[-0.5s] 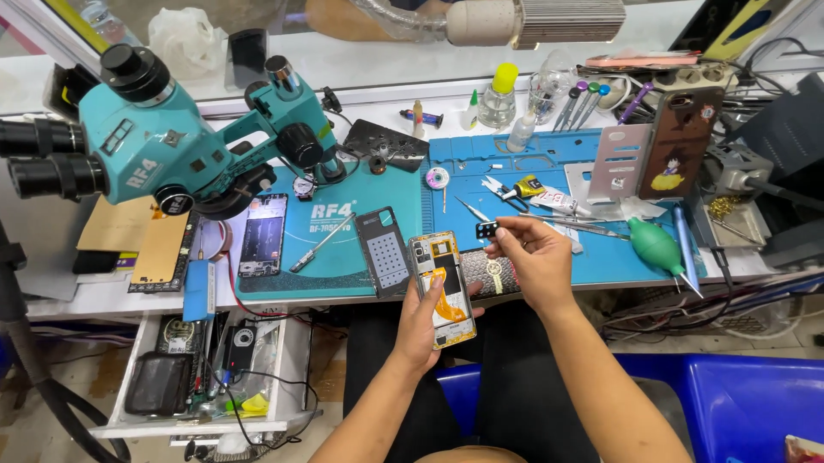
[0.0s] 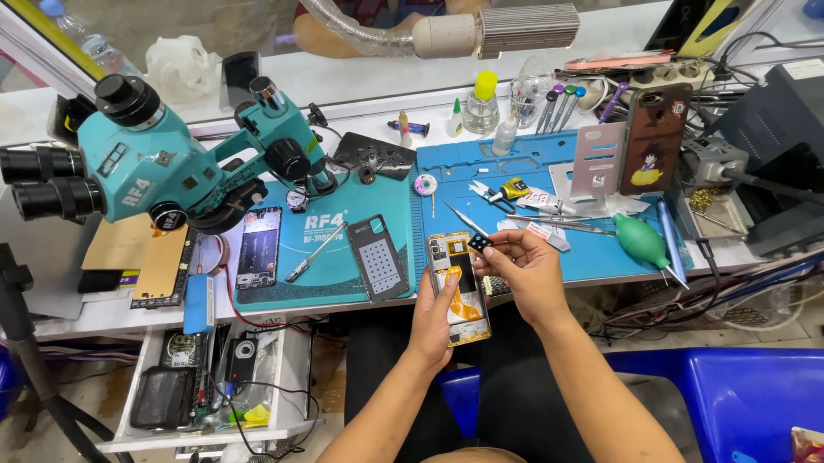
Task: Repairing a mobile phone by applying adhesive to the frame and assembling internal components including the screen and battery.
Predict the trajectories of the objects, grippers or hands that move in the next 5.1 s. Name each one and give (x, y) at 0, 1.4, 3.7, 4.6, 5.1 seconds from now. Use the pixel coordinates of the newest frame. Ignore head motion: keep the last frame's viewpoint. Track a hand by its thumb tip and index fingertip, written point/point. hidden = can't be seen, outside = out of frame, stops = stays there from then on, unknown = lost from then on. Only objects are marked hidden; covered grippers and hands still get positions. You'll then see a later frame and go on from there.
opened smartphone with orange flex cable: (458, 288) (484, 309) (480, 298) (501, 288) (488, 317)
small black camera lens cover: (479, 242) (476, 261) (450, 261) hidden hidden
left hand: (452, 275)/(449, 254) (489, 295)/(488, 270) (457, 272)/(468, 262) (527, 314)/(501, 268) (500, 292)/(496, 283)
right hand: (487, 249)/(490, 237) (482, 272)/(479, 255) outside (508, 287)/(548, 270) (517, 283)/(551, 257)

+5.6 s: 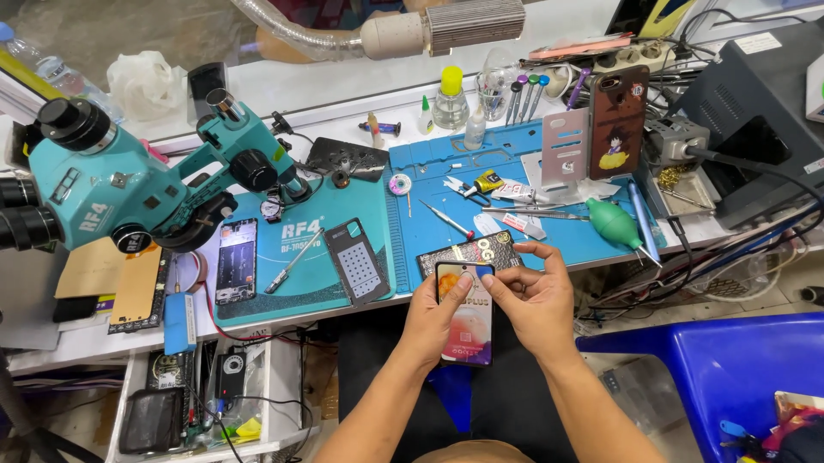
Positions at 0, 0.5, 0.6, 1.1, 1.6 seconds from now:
opened smartphone with orange flex cable: (465, 313) (461, 308) (462, 309) (469, 334) (486, 344)
left hand: (474, 279)/(473, 280) (473, 278)/(472, 279) (474, 279)/(473, 283) (474, 295)/(481, 295) (472, 293)/(489, 292)
right hand: (490, 277)/(518, 246) (494, 285)/(502, 288) (493, 282)/(502, 286) (496, 299)/(515, 289) (595, 226)/(615, 199)

